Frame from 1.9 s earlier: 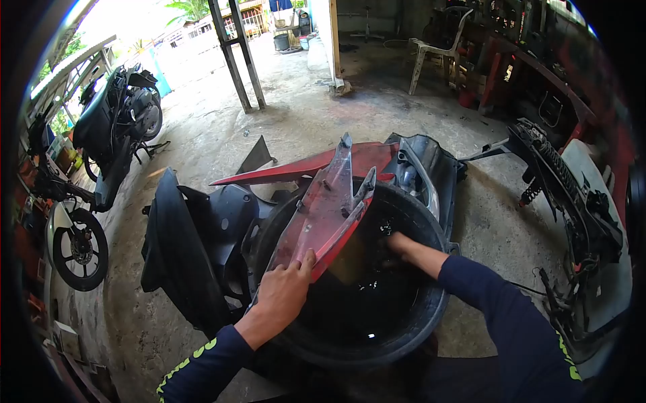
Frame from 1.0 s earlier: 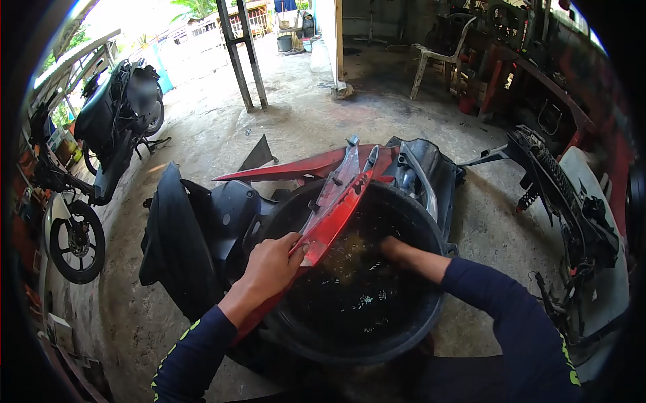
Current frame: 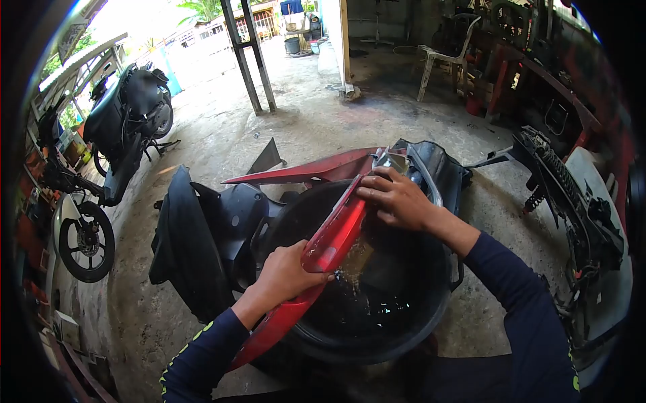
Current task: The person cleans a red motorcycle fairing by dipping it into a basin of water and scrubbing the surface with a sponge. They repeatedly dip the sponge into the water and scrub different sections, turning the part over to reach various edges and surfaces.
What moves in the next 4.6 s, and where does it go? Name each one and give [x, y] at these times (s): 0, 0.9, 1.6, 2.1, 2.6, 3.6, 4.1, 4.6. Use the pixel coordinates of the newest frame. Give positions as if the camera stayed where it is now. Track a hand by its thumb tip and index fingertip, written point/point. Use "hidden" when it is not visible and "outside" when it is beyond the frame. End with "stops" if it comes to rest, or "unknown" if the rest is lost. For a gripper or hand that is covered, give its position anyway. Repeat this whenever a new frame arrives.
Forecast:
thin yellow and dark scrubbing sponge: [392, 165] [394, 152] [389, 172] [409, 157] [410, 164] [396, 154] [398, 153] [379, 173]
left hand: [332, 276]/[311, 250] [333, 267]/[311, 238] [337, 272]/[314, 243] [332, 271]/[316, 234] [328, 282]/[312, 257] stops
right hand: [379, 208]/[361, 189] [375, 190]/[366, 179] [373, 208]/[364, 198] [386, 187]/[374, 172] [390, 196]/[375, 178] [380, 193]/[367, 180] [381, 192]/[371, 178] [367, 215]/[354, 203]

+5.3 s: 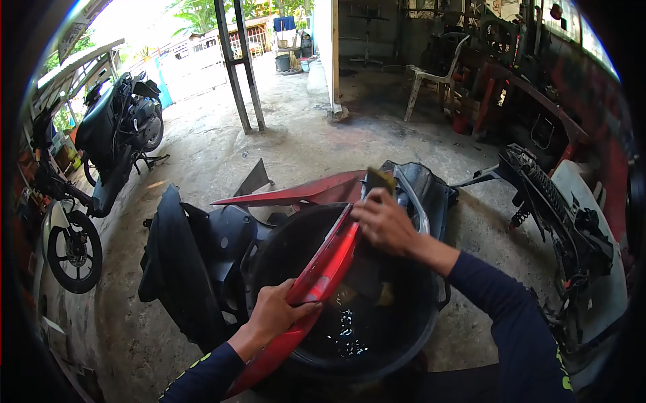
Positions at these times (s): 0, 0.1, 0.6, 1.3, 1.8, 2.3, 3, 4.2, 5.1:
thin yellow and dark scrubbing sponge: [378, 183] [370, 202] [370, 199] [375, 184] [364, 201] [398, 193] [376, 219] [375, 230] [406, 199]
left hand: [319, 303]/[301, 282] [320, 305]/[303, 283] [320, 305]/[304, 284] [318, 307]/[300, 287] [319, 306]/[302, 284] [320, 308]/[304, 285] [325, 313]/[310, 291] [323, 310]/[306, 289] [318, 302]/[300, 276]
right hand: [363, 224]/[351, 211] [358, 240]/[344, 228] [357, 243]/[344, 231] [361, 223]/[349, 211] [356, 235]/[344, 224] [388, 220]/[375, 192] [371, 250]/[364, 220] [364, 263]/[353, 231] [380, 219]/[361, 196]

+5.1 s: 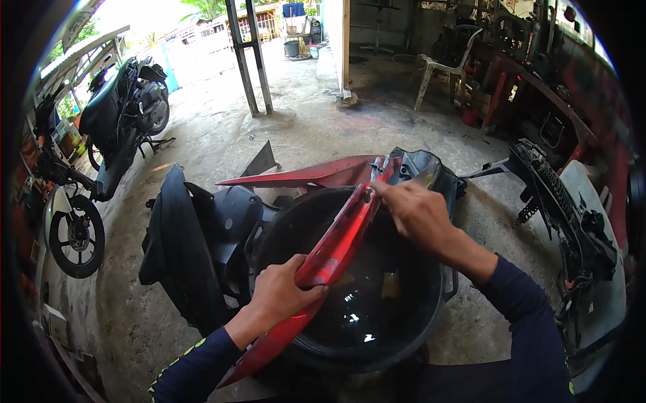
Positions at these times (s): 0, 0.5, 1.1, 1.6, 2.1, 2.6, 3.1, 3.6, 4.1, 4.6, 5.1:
thin yellow and dark scrubbing sponge: [420, 182] [391, 171] [396, 167] [380, 186] [379, 200] [383, 189] [396, 165] [393, 175] [393, 187] [385, 199] [379, 202]
left hand: [325, 287]/[306, 259] [344, 285]/[316, 253] stops
right hand: [393, 202]/[374, 177] [376, 218]/[363, 203] [378, 201]/[369, 190] [364, 228]/[354, 217] [360, 242]/[351, 232] [363, 228]/[355, 219] [372, 205]/[364, 191] [366, 217]/[360, 203] [367, 228]/[363, 214] [357, 240]/[359, 230] [355, 244]/[354, 232]

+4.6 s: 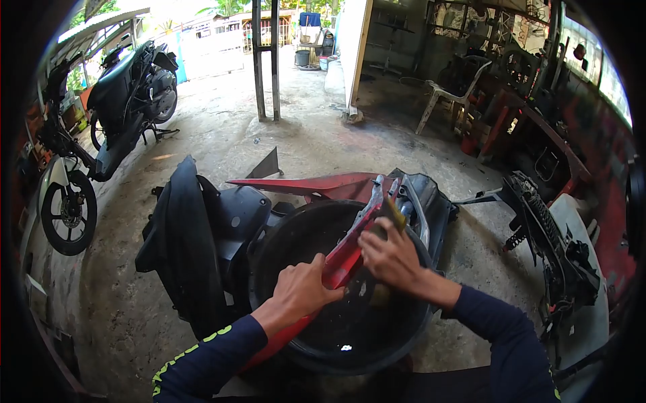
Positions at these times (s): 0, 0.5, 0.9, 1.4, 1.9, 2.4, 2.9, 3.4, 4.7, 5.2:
thin yellow and dark scrubbing sponge: [392, 215] [386, 217] [397, 198] [387, 215] [387, 212] [407, 189] [407, 190] [399, 205] [394, 191] [398, 187]
right hand: [363, 249]/[365, 240] [361, 252]/[361, 242] [372, 233]/[368, 222] [365, 251]/[358, 240] [364, 246]/[358, 236] [379, 220]/[375, 210] [381, 220]/[376, 214] [373, 232]/[370, 224] [381, 219]/[378, 212] [383, 211]/[380, 204]

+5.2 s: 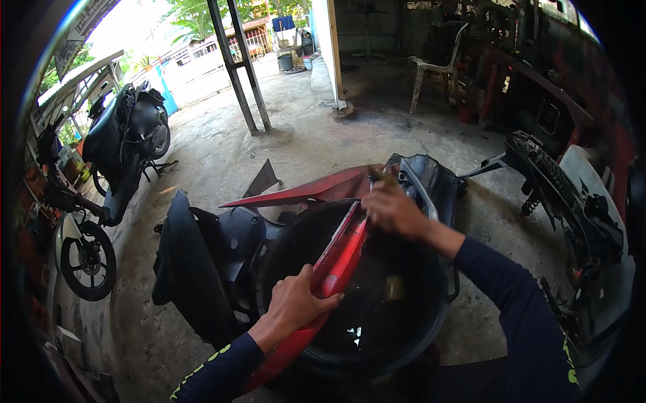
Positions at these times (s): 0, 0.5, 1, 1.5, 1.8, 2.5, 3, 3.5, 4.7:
red motorcycle fairing: [326, 279] [322, 278] [314, 273] [299, 268] [303, 264] [310, 270] [309, 275] stops
thin yellow and dark scrubbing sponge: [383, 178] [378, 172] [421, 163] [390, 223] [374, 250] [383, 230] [391, 212] hidden hidden
left hand: [340, 295]/[310, 277] [338, 292]/[309, 276] [325, 292]/[297, 270] [302, 311]/[295, 286] [307, 309]/[301, 284] [313, 305]/[297, 281] [310, 306]/[291, 277] [311, 305]/[293, 277] [317, 299]/[298, 275]
right hand: [371, 207]/[366, 200] [367, 205]/[361, 200] [390, 186]/[389, 181] [374, 269]/[375, 276] [373, 236]/[369, 245] [388, 270]/[390, 267] [383, 238]/[371, 202] [367, 266]/[344, 227] [357, 266]/[334, 230]

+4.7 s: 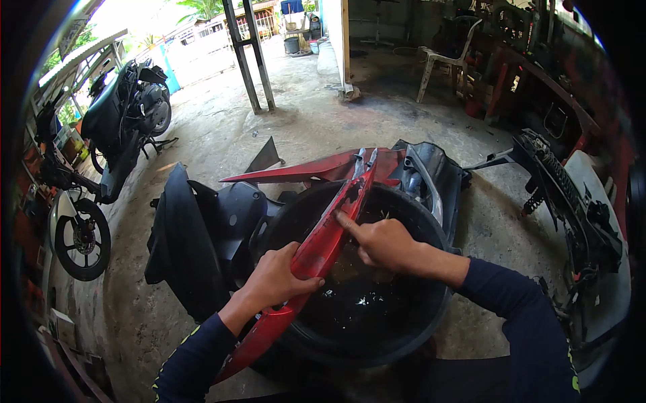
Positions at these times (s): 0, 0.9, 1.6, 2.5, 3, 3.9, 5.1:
red motorcycle fairing: [312, 257] [317, 251] [331, 257] [330, 258] [327, 258] [333, 260] [333, 260]
thin yellow and dark scrubbing sponge: hidden hidden [387, 184] [387, 171] [372, 183] [384, 169] [384, 164]
left hand: [321, 281]/[301, 255] [332, 270]/[313, 247] [341, 278]/[324, 248] [339, 277]/[324, 251] [340, 277]/[324, 252] [348, 277]/[328, 254] [346, 279]/[329, 258]
right hand: [363, 248]/[342, 208] [355, 266]/[326, 233] [367, 226]/[354, 211] [367, 214]/[355, 198] [358, 232]/[343, 216] [365, 219]/[354, 204] [367, 209]/[359, 198]

